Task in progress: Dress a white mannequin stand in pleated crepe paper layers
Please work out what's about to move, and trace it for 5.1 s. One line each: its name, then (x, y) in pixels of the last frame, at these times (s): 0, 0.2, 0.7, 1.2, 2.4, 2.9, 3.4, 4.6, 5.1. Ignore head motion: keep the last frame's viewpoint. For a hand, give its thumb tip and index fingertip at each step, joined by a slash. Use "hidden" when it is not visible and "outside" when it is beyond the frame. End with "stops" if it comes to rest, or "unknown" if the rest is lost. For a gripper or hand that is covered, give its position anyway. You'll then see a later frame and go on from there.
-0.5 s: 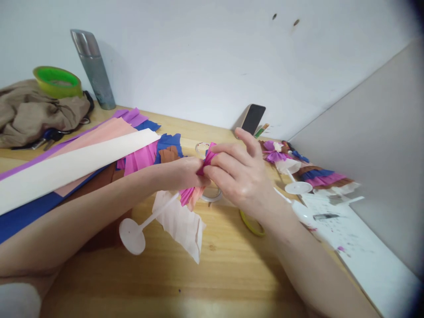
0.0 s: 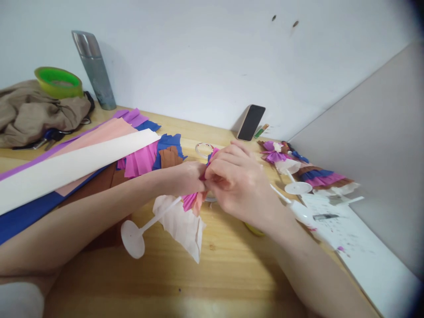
white mannequin stand with pink, peach and blue crepe paper: (193, 185) (194, 186) (200, 159) (201, 156) (207, 162) (207, 160) (207, 161) (214, 170) (216, 176)
right hand: (215, 173)/(213, 187) (205, 181)/(208, 186) (283, 149)/(276, 149) (225, 167)/(210, 160) (224, 156)/(227, 165) (236, 156)/(235, 162) (226, 155)/(227, 159) (223, 165)/(228, 168) (215, 166)/(216, 165)

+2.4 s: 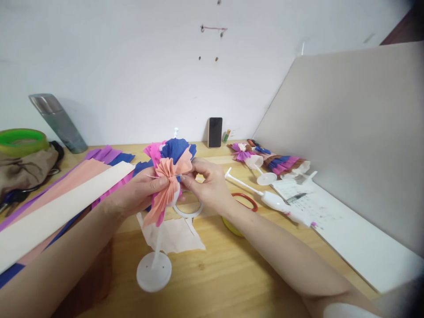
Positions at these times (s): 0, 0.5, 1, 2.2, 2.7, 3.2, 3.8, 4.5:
white mannequin stand with pink, peach and blue crepe paper: (167, 187) (167, 185) (168, 186) (176, 191) (180, 196) (179, 191) (171, 182) (173, 187)
left hand: (173, 179)/(182, 185) (173, 175)/(184, 176) (173, 174)/(182, 184) (182, 180)/(189, 187) (184, 185)/(195, 196) (187, 183)/(197, 191) (182, 167)/(181, 159) (184, 172)/(185, 164)
right hand: (183, 176)/(187, 183) (193, 173)/(192, 180) (185, 175)/(187, 178) (184, 184)/(190, 186) (180, 186)/(183, 185) (179, 174)/(191, 186) (176, 175)/(172, 174) (177, 171)/(182, 184)

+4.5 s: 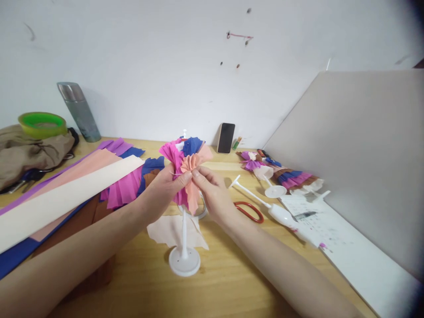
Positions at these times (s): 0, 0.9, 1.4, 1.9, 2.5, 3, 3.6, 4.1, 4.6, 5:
white mannequin stand with pink, peach and blue crepe paper: (185, 185) (186, 192) (190, 192) (192, 189) (190, 190) (189, 190) (188, 192) (189, 192) stops
left hand: (198, 172)/(198, 164) (201, 173)/(199, 171) (192, 175)/(194, 178) (187, 170)/(180, 173) (190, 176)/(181, 168) (189, 177)/(183, 175) (182, 175)/(178, 179) (184, 175)/(179, 178) (192, 176)/(179, 175) (195, 177)/(182, 176)

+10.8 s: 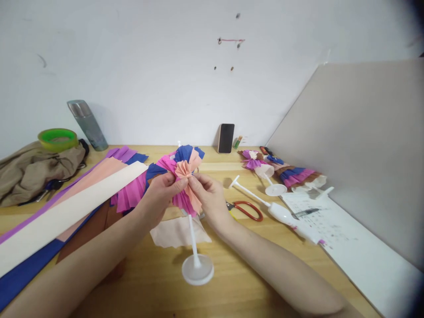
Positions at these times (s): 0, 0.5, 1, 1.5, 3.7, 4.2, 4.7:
white mannequin stand with pink, peach and blue crepe paper: (186, 191) (181, 187) (181, 191) (183, 193) (185, 204) (187, 190) (186, 193)
left hand: (198, 182)/(193, 182) (185, 177)/(190, 184) (182, 177)/(188, 187) (184, 180)/(190, 187) (177, 190)/(189, 199) (189, 177)/(193, 183) (191, 179)/(199, 186)
right hand: (187, 178)/(184, 185) (192, 171)/(192, 188) (193, 181)/(194, 188) (190, 182)/(198, 189) (198, 193)/(194, 194) (199, 177)/(189, 191) (184, 186)/(190, 193)

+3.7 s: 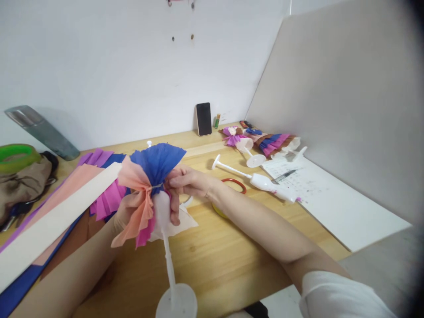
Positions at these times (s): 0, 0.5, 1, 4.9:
white mannequin stand with pink, peach and blue crepe paper: (158, 200) (161, 184) (162, 186) (151, 241)
left hand: (145, 187)/(164, 193) (158, 170)/(166, 175) (164, 172)/(175, 176) (145, 240)/(149, 236)
right hand: (168, 185)/(168, 186) (169, 168)/(167, 183) (157, 180)/(168, 185) (158, 249)/(154, 233)

